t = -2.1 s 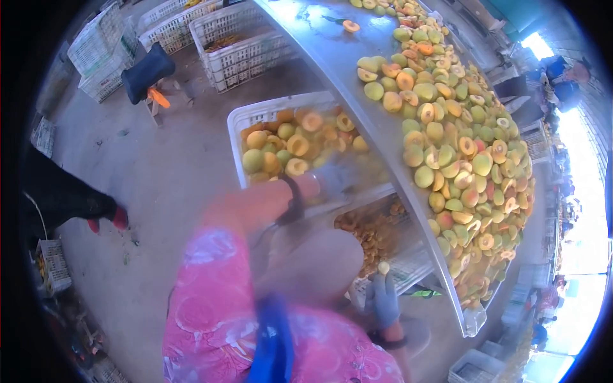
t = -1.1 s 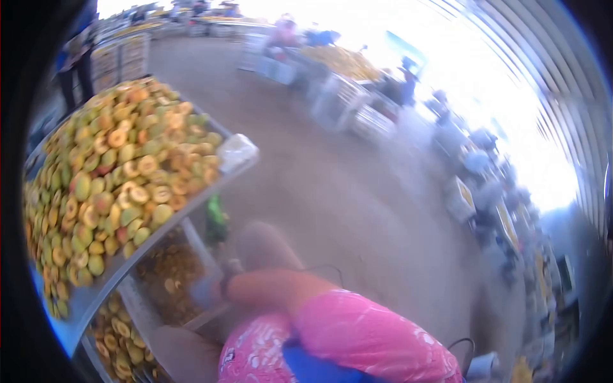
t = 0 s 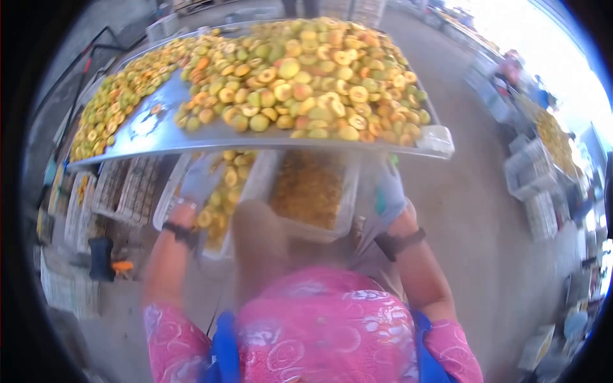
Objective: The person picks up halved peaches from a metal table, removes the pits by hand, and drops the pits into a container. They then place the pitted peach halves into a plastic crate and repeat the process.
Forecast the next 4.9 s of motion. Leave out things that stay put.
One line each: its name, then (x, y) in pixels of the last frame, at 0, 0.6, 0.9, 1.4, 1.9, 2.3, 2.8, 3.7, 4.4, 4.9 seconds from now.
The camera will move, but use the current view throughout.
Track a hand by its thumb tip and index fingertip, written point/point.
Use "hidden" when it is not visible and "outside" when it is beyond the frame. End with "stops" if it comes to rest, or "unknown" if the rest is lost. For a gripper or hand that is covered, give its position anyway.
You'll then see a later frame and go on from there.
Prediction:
white plastic crate of peach halves: (216, 196) (216, 196) (211, 196) (211, 196) (207, 201) (208, 202) (203, 199) stops
small metal pitting tool: (393, 160) (341, 154) (335, 168) hidden hidden hidden hidden (315, 135) (310, 141) (317, 154)
yellow peach half: hidden hidden hidden hidden hidden hidden hidden hidden (271, 125) (312, 150)
left hand: (224, 171)/(220, 158) (228, 142)/(217, 130) (190, 238)/(183, 244) (192, 240)/(195, 238) (187, 237)/(192, 237) (189, 246)/(193, 246) (198, 228)/(183, 219) (254, 106)/(243, 97) (267, 123)/(267, 117) (299, 145)/(304, 135)
right hand: (375, 159)/(366, 162) (343, 157)/(333, 160) (338, 171)/(329, 176) (322, 190)/(315, 195) (310, 195)/(306, 197) (291, 198)/(288, 204) (271, 207)/(270, 210) (316, 144)/(309, 146) (316, 150)/(309, 154) (322, 161)/(318, 163)

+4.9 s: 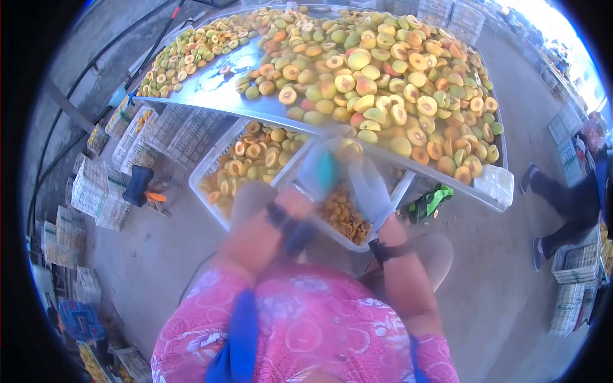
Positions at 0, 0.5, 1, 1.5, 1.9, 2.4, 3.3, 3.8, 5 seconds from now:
small metal pitting tool: (352, 156) (353, 164) (351, 169) (344, 178) (340, 182) (328, 183) (351, 170) (364, 153) (354, 163)
yellow peach half: (349, 150) (348, 157) (352, 159) (348, 165) (343, 171) (330, 172) hidden hidden hidden
left hand: (335, 141)/(345, 132) (340, 140)/(354, 140) (339, 128)/(355, 147) (337, 131)/(354, 157) (334, 138)/(351, 159) (314, 146)/(325, 174) (267, 126)/(277, 126) (350, 85)/(347, 68) (343, 152)/(351, 151)
right hand: (354, 166)/(352, 166) (351, 173)/(355, 166) (349, 181)/(348, 171) (353, 184)/(342, 189) (345, 188)/(335, 195) (335, 190)/(328, 205) (357, 179)/(344, 189) (368, 161)/(356, 168) (355, 168)/(351, 171)

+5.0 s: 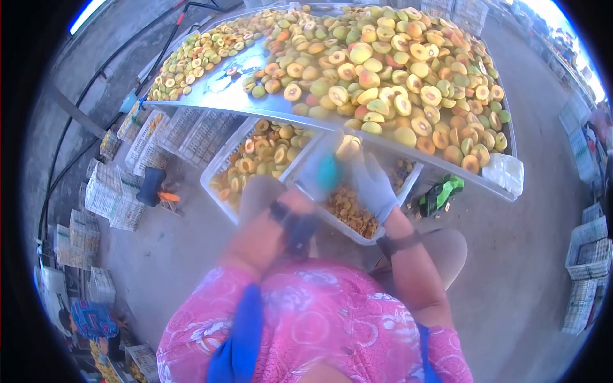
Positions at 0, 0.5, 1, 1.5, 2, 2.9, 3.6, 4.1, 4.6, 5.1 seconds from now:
small metal pitting tool: (356, 153) (352, 157) (348, 167) (337, 172) (329, 170) (344, 152) (337, 155) (336, 154) (332, 165) (335, 171)
yellow peach half: (348, 147) (351, 147) (350, 155) (339, 161) (333, 164) hidden hidden hidden hidden hidden
yellow peach half: hidden hidden hidden hidden hidden hidden (323, 141) (331, 150) (331, 155) (339, 159)
left hand: (345, 143)/(353, 142) (336, 126)/(354, 135) (340, 124)/(360, 147) (330, 132)/(348, 151) (324, 138)/(339, 150) (339, 102)/(341, 85) (323, 137)/(330, 136) (315, 137)/(332, 138) (319, 133)/(336, 139) (323, 130)/(345, 148)
right hand: (357, 158)/(354, 162) (352, 160)/(349, 165) (346, 175)/(340, 174) (344, 173)/(333, 187) (336, 179)/(326, 190) (355, 157)/(338, 163) (337, 165)/(333, 168) (336, 162)/(337, 155) (334, 163)/(328, 180) (340, 166)/(330, 188)

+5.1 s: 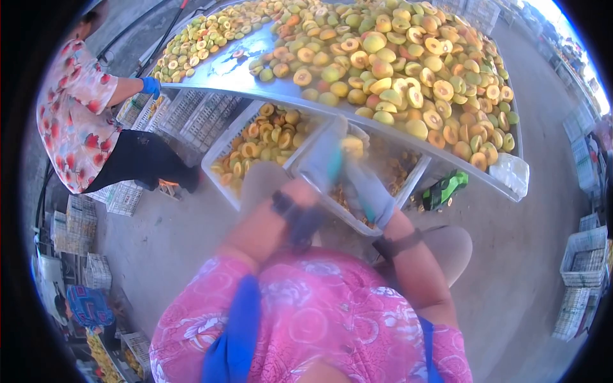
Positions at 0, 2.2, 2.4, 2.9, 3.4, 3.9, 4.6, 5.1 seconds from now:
small metal pitting tool: (349, 159) (357, 134) (359, 137) (355, 144) (349, 157) (333, 154) (373, 133) (374, 128)
yellow peach half: hidden (336, 106) (345, 125) (352, 137) (351, 145) (314, 130) hidden hidden
left hand: (338, 116)/(359, 136) (349, 117)/(349, 101) (341, 114)/(346, 111) (344, 121)/(361, 124) (348, 119)/(358, 137) (298, 109)/(311, 108) (380, 94)/(390, 75) (364, 121)/(373, 119)
right hand: (354, 154)/(343, 176) (360, 145)/(348, 156) (351, 155)/(346, 153) (356, 146)/(346, 149) (349, 160)/(341, 168) (347, 157)/(336, 176) (385, 139)/(368, 151) (382, 134)/(366, 146)

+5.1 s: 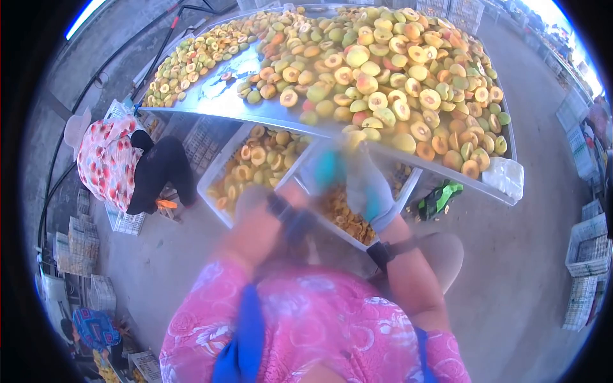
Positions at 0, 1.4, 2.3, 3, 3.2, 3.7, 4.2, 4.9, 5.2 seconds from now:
small metal pitting tool: (358, 148) (335, 169) (328, 185) (348, 175) (362, 163) (367, 159) (367, 158) (353, 167) (354, 162)
yellow-orange peach half: (353, 141) (336, 159) (333, 172) hidden hidden hidden hidden hidden hidden
yellow-green peach half: hidden hidden hidden hidden hidden (352, 118) (344, 158) stops
left hand: (347, 142)/(358, 138) (325, 140)/(344, 144) (324, 146)/(342, 168) (289, 121)/(280, 108) (375, 123)/(381, 100) (350, 115)/(358, 108) (332, 143)/(349, 144) (337, 159)/(344, 151) (327, 148)/(346, 148)
right hand: (366, 154)/(352, 167) (337, 171)/(331, 191) (334, 185)/(326, 205) (364, 178)/(349, 194) (373, 168)/(357, 178) (375, 162)/(360, 174) (359, 161)/(367, 148) (348, 175)/(349, 163) (351, 173)/(346, 172)

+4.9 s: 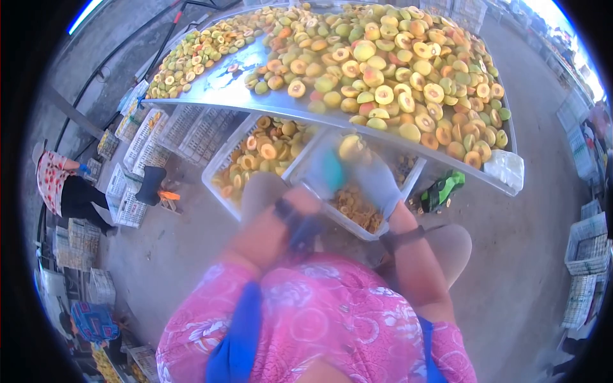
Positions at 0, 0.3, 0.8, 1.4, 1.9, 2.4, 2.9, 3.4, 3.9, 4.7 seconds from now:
small metal pitting tool: (361, 153) (362, 148) (369, 165) (389, 165) (395, 165) (385, 170) (372, 161) (375, 157) (365, 162) (351, 169)
yellow-green peach half: (351, 148) (351, 148) (363, 152) (395, 157) (403, 158) (390, 159) (373, 150) (372, 149) (376, 151) (365, 158)
left hand: (346, 145)/(352, 139) (336, 135)/(355, 135) (353, 131)/(368, 138) (390, 130)/(400, 142) (398, 140)/(409, 142) (380, 135)/(395, 147) (363, 126)/(380, 137) (355, 126)/(373, 137) (370, 118)/(382, 141) (361, 128)/(366, 150)
right hand: (357, 161)/(357, 150) (359, 158)/(354, 159) (361, 168)/(354, 166) (391, 161)/(374, 163) (391, 164)/(380, 162) (379, 174)/(369, 175) (375, 166)/(361, 171) (377, 162)/(364, 162) (360, 165)/(349, 162) (347, 170)/(333, 172)

